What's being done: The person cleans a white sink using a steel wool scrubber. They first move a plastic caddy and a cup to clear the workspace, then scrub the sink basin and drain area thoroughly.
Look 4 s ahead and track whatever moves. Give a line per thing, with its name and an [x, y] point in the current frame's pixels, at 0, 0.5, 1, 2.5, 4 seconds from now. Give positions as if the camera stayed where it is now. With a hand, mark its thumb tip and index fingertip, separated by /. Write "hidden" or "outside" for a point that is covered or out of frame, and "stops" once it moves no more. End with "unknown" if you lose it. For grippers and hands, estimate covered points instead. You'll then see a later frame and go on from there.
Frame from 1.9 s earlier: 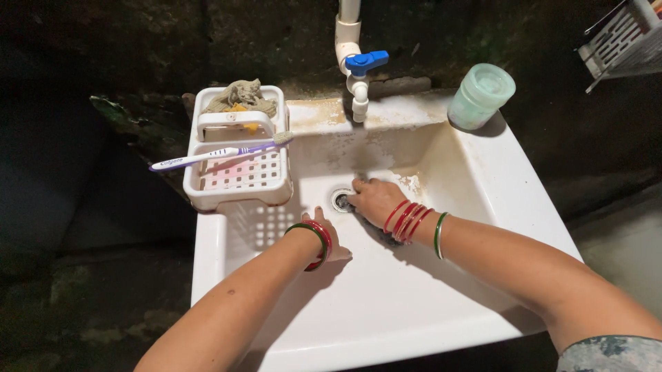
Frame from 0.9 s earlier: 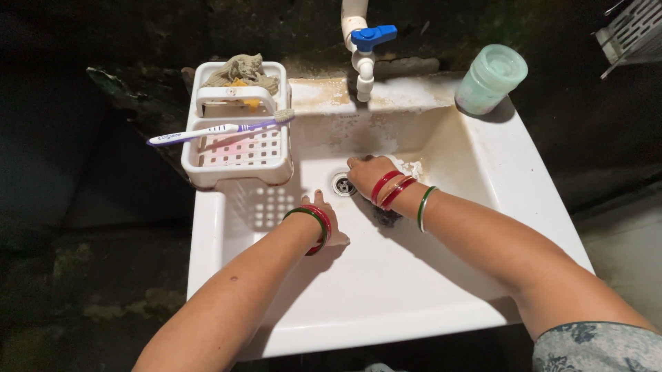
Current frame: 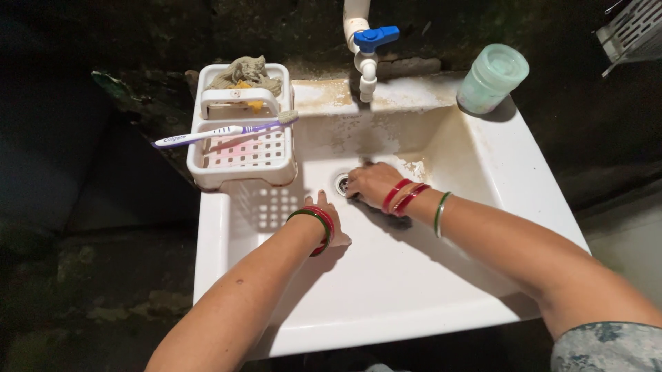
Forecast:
steel wool scrubber: [385, 210] hidden hidden hidden [368, 191]
right hand: [359, 198]/[350, 198] [353, 179]/[344, 174] [364, 181]/[359, 183] [356, 177]/[352, 178] [369, 191]/[358, 193]

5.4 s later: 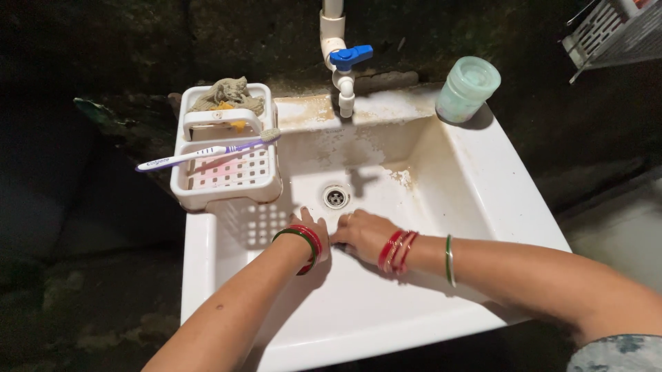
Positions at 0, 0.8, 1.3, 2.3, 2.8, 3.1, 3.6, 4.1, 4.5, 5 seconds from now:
steel wool scrubber: [350, 248] [335, 128] [343, 128] [350, 132] [344, 135] [330, 148] [346, 120] [306, 116] [333, 115] [363, 113]
left hand: [316, 253]/[314, 223] [293, 252]/[318, 233] [317, 255]/[321, 220] [295, 254]/[319, 230] [316, 252]/[320, 218] [316, 251]/[321, 217] [314, 251]/[319, 219] [310, 250]/[318, 220] [305, 259]/[321, 219] [314, 252]/[320, 218]
right hand: [351, 247]/[336, 241] [324, 151]/[302, 143] [324, 158]/[310, 148] [333, 159]/[329, 153] [331, 162]/[324, 156] [322, 176]/[318, 170] [327, 145]/[308, 138] [321, 128]/[307, 116] [361, 101]/[375, 100] [376, 117]/[360, 105]

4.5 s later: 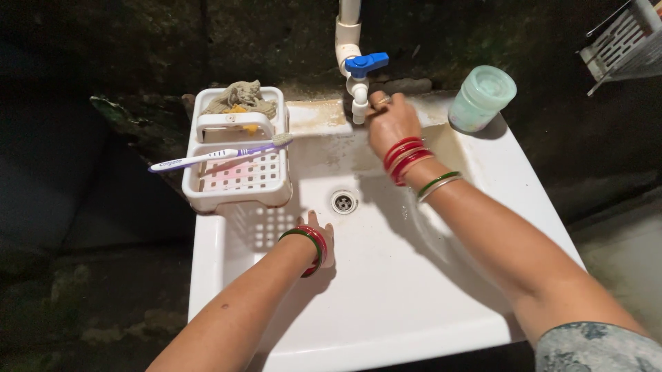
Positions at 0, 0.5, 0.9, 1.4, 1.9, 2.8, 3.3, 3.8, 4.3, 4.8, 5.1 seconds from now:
steel wool scrubber: [341, 121] [371, 120] [368, 124] [371, 125] [366, 122] [356, 121] [349, 131] [372, 146] [366, 148] [352, 140] [368, 140]
left hand: [309, 264]/[326, 225] [318, 258]/[325, 223] [316, 261]/[321, 224] [315, 259]/[319, 223] [309, 259]/[320, 224] [317, 254]/[321, 221] [318, 252]/[321, 223] [322, 251]/[320, 224] [322, 255]/[323, 224] [311, 255]/[324, 224] [316, 253]/[320, 223]
right hand: [370, 108]/[383, 107] [384, 125]/[369, 113] [375, 122]/[367, 118] [381, 124]/[366, 118] [384, 127]/[366, 115] [367, 132]/[365, 128] [358, 150]/[333, 134] [357, 170]/[339, 158] [344, 170]/[327, 156] [337, 169]/[339, 162] [350, 165]/[347, 156]

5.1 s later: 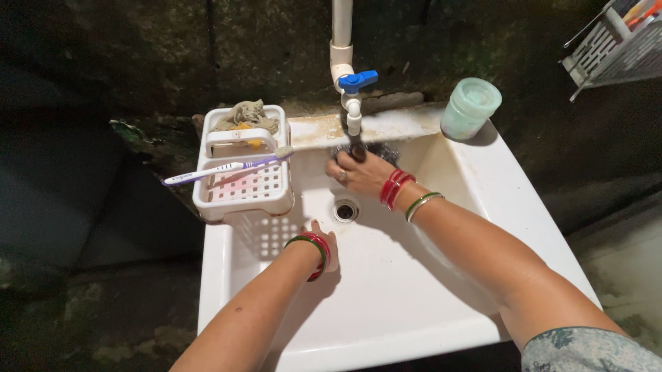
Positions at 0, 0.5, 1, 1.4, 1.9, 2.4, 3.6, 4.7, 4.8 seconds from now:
steel wool scrubber: [366, 153] [372, 164] [369, 169] [353, 153] [348, 145] [351, 145] [338, 140] [332, 128] [333, 128]
right hand: [350, 177]/[347, 169] [359, 188]/[354, 180] [351, 192]/[344, 189] [337, 179]/[326, 173] [327, 171]/[313, 162] [338, 175]/[326, 168] [357, 152]/[328, 139] [342, 142]/[327, 135] [368, 127]/[362, 120]

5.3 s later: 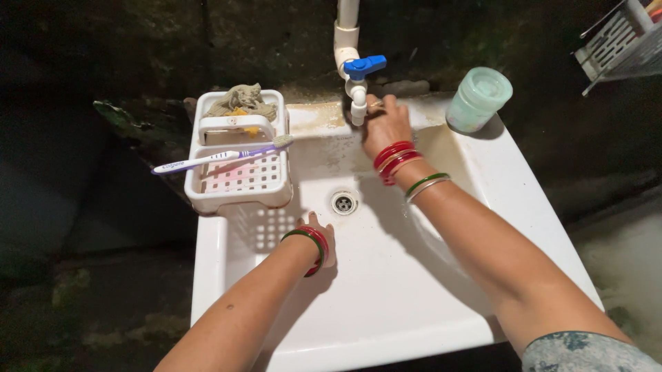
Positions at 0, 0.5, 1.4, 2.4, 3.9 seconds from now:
steel wool scrubber: [337, 114] [340, 117] [341, 122] [341, 156] [356, 130]
right hand: [371, 126]/[354, 115] [343, 126]/[347, 127] [359, 138]/[334, 128] [325, 185]/[309, 166] [345, 156]/[319, 145]

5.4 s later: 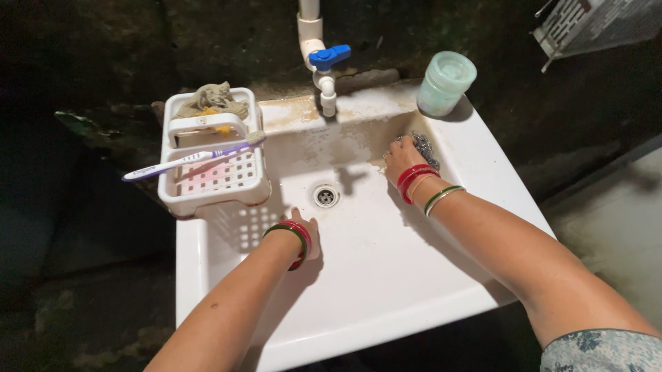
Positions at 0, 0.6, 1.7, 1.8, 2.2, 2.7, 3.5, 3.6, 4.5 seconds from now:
steel wool scrubber: [423, 152] [437, 168] [441, 141] [434, 144] [425, 164] [423, 157] [422, 169] [428, 170] [430, 150]
right hand: [405, 177]/[401, 168] [419, 195]/[416, 186] [415, 165]/[418, 148] [416, 162]/[420, 149] [407, 184]/[403, 173] [403, 175]/[403, 162] [412, 190]/[410, 177] [412, 194]/[412, 183] [412, 169]/[416, 157]

